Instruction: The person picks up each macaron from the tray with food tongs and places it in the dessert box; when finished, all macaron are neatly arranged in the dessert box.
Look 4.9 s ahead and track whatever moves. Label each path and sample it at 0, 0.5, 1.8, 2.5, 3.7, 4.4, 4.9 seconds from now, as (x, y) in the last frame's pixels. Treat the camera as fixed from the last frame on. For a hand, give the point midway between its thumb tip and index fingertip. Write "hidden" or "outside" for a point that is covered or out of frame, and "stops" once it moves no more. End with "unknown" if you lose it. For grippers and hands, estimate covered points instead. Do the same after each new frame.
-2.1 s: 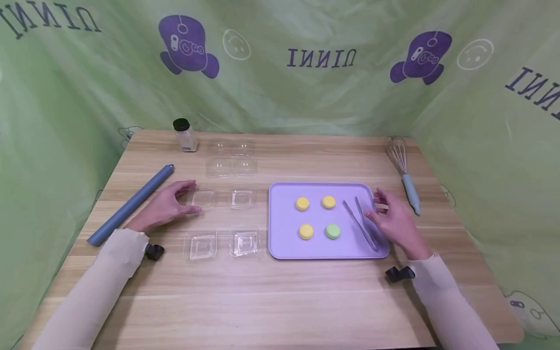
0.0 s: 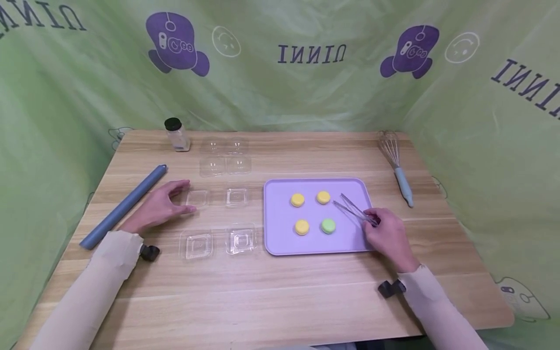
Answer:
metal food tongs: (355, 212) (360, 207) (349, 182) (324, 196) (322, 198) (320, 184) (299, 167)
yellow macaron: (297, 199) (297, 199) (297, 199) (297, 199) (297, 199) (295, 182) (271, 164)
right hand: (368, 219) (371, 214) (355, 184) (330, 197) (327, 199) (326, 185) (304, 169)

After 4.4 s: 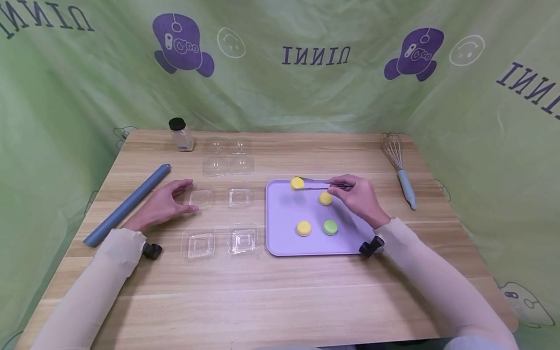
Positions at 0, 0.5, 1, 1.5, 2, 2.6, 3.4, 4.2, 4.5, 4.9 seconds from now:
metal food tongs: (323, 185) (302, 168) (246, 171) (218, 193) (219, 188) (217, 190) (217, 190) (238, 169) (276, 156) (332, 163)
yellow macaron: (297, 183) (274, 165) (218, 174) (196, 200) stops
right hand: (329, 187) (307, 170) (252, 172) (221, 192) (222, 188) (220, 190) (220, 189) (244, 169) (281, 158) (337, 164)

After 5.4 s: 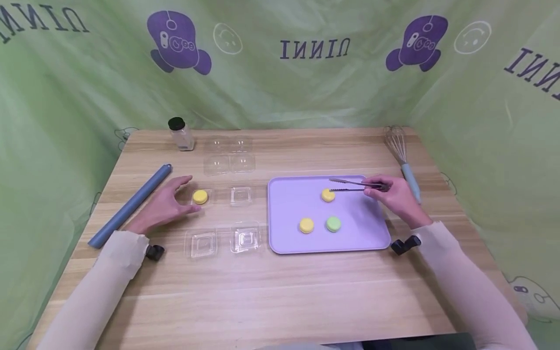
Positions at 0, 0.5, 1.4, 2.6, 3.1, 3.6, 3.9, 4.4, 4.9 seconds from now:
metal food tongs: (360, 187) (360, 192) (359, 191) (357, 193) (355, 194) (356, 193) (360, 179) (332, 148) (274, 166)
yellow macaron: (328, 194) (328, 194) (328, 194) (328, 194) (329, 194) (329, 192) (332, 175) (300, 146) (247, 172)
left hand: (194, 193) (223, 186) (228, 189) (234, 192) stops
right hand: (365, 187) (366, 194) (366, 193) (363, 194) (360, 196) (361, 194) (365, 180) (337, 149) (278, 166)

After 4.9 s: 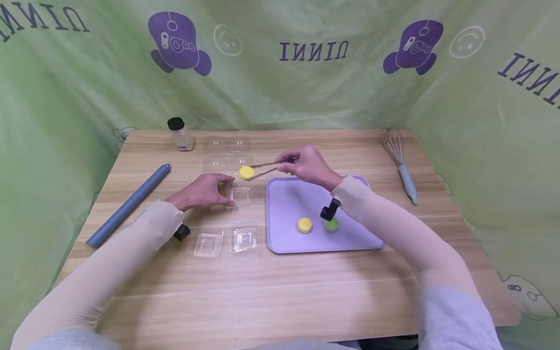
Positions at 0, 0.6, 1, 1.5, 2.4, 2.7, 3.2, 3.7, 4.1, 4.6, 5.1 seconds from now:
metal food tongs: (273, 166) (256, 180) (256, 182) (257, 181) (294, 163) (322, 162) (345, 181) (342, 206) (336, 215) (333, 218) (332, 219)
yellow macaron: (247, 172) (237, 190) stops
right hand: (277, 166) (261, 179) (261, 181) (262, 180) (299, 163) (327, 163) (349, 182) (348, 207) (342, 216) (338, 219) (337, 219)

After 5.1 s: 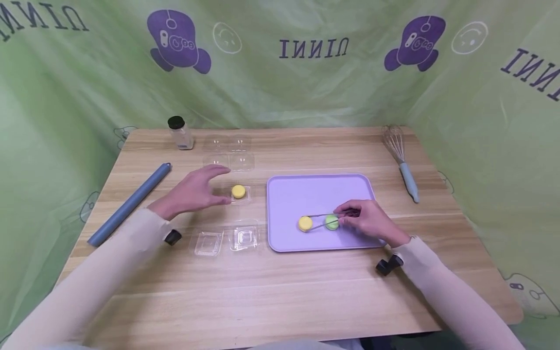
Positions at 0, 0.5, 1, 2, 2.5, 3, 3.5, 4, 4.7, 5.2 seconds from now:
metal food tongs: (333, 218) (331, 218) (332, 218) (331, 215) (325, 180) (262, 187) (227, 217) (222, 226) stops
yellow macaron: (305, 223) (304, 223) (304, 224) (304, 219) (293, 181) (228, 197) (203, 232) (203, 241) stops
left hand: (228, 187) (199, 236) (200, 242) (195, 240) stops
right hand: (338, 218) (337, 218) (337, 218) (337, 216) (330, 181) (268, 186) (233, 218) (228, 226) stops

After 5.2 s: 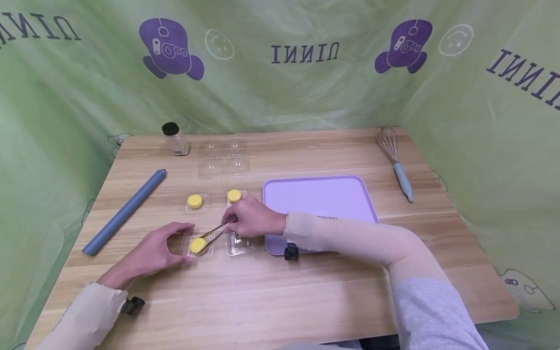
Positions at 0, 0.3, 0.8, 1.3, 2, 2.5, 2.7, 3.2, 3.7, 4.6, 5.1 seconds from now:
metal food tongs: (217, 231) (215, 232) (217, 232) (221, 221) (263, 185) (311, 169) (327, 170) (359, 191) (358, 214) (355, 218) (354, 218)
left hand: (192, 245) (192, 245) (193, 245) (193, 244) (192, 243) (193, 244) (193, 243) (193, 239) (194, 234) (233, 240) (233, 240)
right hand: (222, 231) (221, 231) (222, 230) (227, 220) (269, 185) (315, 169) (332, 171) (365, 192) (364, 215) (362, 220) (360, 220)

